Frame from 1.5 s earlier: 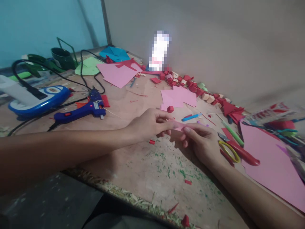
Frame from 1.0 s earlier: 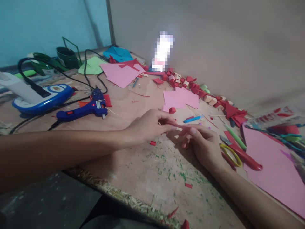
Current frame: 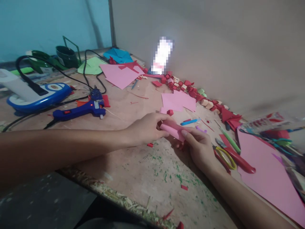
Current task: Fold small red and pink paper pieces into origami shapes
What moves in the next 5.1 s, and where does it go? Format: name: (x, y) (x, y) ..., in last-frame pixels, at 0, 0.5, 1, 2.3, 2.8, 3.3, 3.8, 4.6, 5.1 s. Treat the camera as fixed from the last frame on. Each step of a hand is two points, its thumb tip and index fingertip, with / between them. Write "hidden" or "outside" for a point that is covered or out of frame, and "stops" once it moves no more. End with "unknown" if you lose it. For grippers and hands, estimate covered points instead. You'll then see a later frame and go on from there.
left hand: (169, 134)/(176, 124) (171, 132)/(172, 125) (174, 135)/(174, 131) (173, 130)/(174, 114) (171, 131)/(174, 133) (173, 132)/(172, 138) (170, 132)/(169, 139) stops
right hand: (180, 131)/(176, 131) (183, 128)/(179, 131) (182, 129)/(179, 132) (177, 135)/(175, 130) (174, 137)/(173, 132) (174, 136)/(172, 135) (174, 136)/(174, 141) (176, 134)/(172, 137) (176, 132)/(173, 138)

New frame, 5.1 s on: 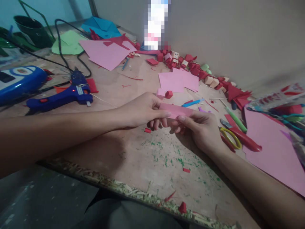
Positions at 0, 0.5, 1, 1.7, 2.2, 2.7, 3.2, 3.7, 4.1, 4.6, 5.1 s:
left hand: (173, 116)/(169, 124) (172, 116)/(168, 123) (176, 119)/(172, 127) (173, 114)/(164, 121) (170, 109)/(168, 116) (173, 107)/(174, 111) (171, 110)/(174, 111) (173, 114)/(177, 114) (172, 112)/(173, 117) (173, 110)/(167, 119) (174, 105)/(165, 118)
right hand: (177, 115)/(173, 121) (178, 114)/(176, 121) (173, 118)/(170, 124) (178, 114)/(173, 121) (181, 113)/(174, 119) (180, 115)/(175, 109) (180, 113)/(174, 113) (180, 113)/(174, 112) (180, 113)/(174, 112) (182, 111)/(175, 117) (182, 112)/(176, 121)

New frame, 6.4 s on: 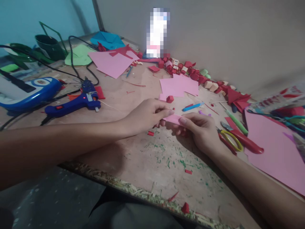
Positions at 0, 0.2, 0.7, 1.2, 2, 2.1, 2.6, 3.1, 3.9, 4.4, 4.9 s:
left hand: (174, 112)/(167, 122) (175, 117)/(169, 127) (172, 116)/(168, 125) (172, 121)/(177, 114) (177, 125)/(175, 131) (177, 125)/(174, 132) (177, 126)/(173, 131) (178, 123)/(175, 131) (174, 117)/(172, 125) (172, 112)/(167, 120) (174, 115)/(177, 115)
right hand: (179, 118)/(177, 125) (177, 120)/(174, 126) (178, 119)/(175, 125) (178, 118)/(176, 123) (179, 119)/(175, 127) (179, 119)/(176, 127) (178, 120)/(175, 127) (178, 121)/(173, 126) (174, 123)/(172, 131) (182, 115)/(181, 118) (180, 118)/(178, 114)

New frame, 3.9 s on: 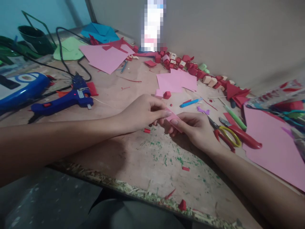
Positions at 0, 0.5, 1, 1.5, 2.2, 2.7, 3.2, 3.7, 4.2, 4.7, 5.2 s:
small pink paper strip: (173, 120) (173, 110) (173, 113) (173, 114) (172, 118) (171, 115) (172, 115) (172, 117) (173, 116) (178, 117) (205, 123)
left hand: (171, 113)/(169, 121) (169, 107)/(164, 116) (171, 111)/(175, 110) (170, 111)/(171, 111) (171, 118)/(169, 125) (172, 115)/(167, 121) (173, 115)/(165, 123) (172, 116)/(162, 126) (171, 116)/(165, 125) (173, 119)/(178, 116) (196, 124)/(188, 128)
right hand: (171, 119)/(169, 127) (180, 110)/(178, 114) (178, 114)/(176, 109) (174, 115)/(169, 116) (170, 118)/(168, 126) (173, 115)/(171, 124) (174, 115)/(173, 124) (173, 117)/(172, 125) (173, 119)/(172, 127) (180, 115)/(175, 127) (210, 122)/(204, 134)

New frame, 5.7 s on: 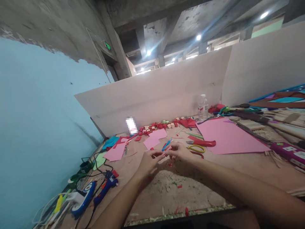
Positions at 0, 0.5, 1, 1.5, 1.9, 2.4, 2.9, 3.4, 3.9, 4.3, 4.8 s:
small pink paper strip: (165, 153) (163, 156) (163, 155) (163, 154) (162, 153) (163, 152) (160, 150) (160, 150) (159, 153) (160, 154) (162, 155)
left hand: (164, 154)/(165, 155) (161, 154)/(164, 156) (161, 156)/(161, 153) (161, 156)/(162, 157) (159, 154)/(160, 155) (158, 153)/(159, 154) (156, 150)/(156, 152) (156, 151)/(158, 152) (161, 155)/(160, 150) (161, 155)/(160, 153) (161, 156)/(161, 154)

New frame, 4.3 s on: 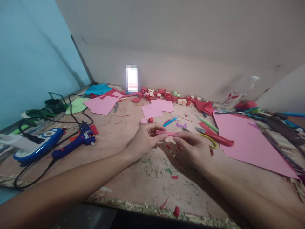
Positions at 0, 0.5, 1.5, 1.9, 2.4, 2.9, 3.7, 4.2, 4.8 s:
small pink paper strip: (168, 134) (171, 136) (169, 137) (172, 137) (173, 138) (172, 138) (170, 139) stops
left hand: (169, 136)/(167, 132) (169, 137)/(168, 134) (167, 138)/(164, 147) (169, 139)/(169, 132) (169, 138)/(170, 136) (168, 139)/(168, 144) (167, 138)/(165, 146) (167, 137)/(168, 138) (167, 138)/(168, 141)
right hand: (174, 137)/(173, 139) (170, 140)/(172, 134) (170, 140)/(168, 140) (170, 142)/(168, 143) (169, 140)/(167, 139) (170, 140)/(168, 139) (171, 138)/(169, 143) (170, 139)/(166, 138) (170, 138)/(165, 141)

